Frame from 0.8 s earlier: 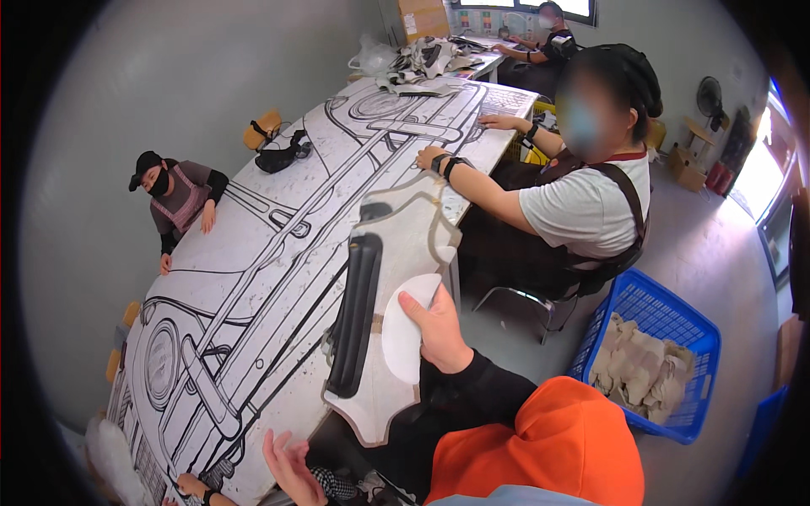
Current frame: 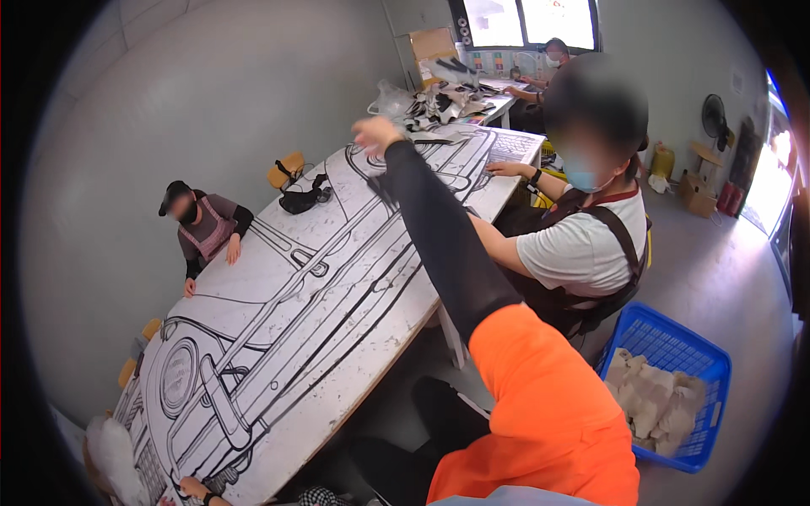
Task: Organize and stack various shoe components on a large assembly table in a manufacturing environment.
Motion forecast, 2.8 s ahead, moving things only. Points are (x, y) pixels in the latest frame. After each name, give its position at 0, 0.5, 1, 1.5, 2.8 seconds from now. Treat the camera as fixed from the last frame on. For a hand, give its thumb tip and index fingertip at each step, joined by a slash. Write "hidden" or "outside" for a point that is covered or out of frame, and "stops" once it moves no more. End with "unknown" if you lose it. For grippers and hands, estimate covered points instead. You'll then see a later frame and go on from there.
left hand: (330, 479)/(327, 471) (341, 475)/(343, 473) (215, 463)/(228, 475) (256, 421)/(260, 436) (273, 420)/(278, 436)
right hand: (334, 144)/(336, 143) (354, 336)/(352, 335) (410, 254)/(417, 261) (349, 326)/(355, 326) (352, 325)/(359, 328)

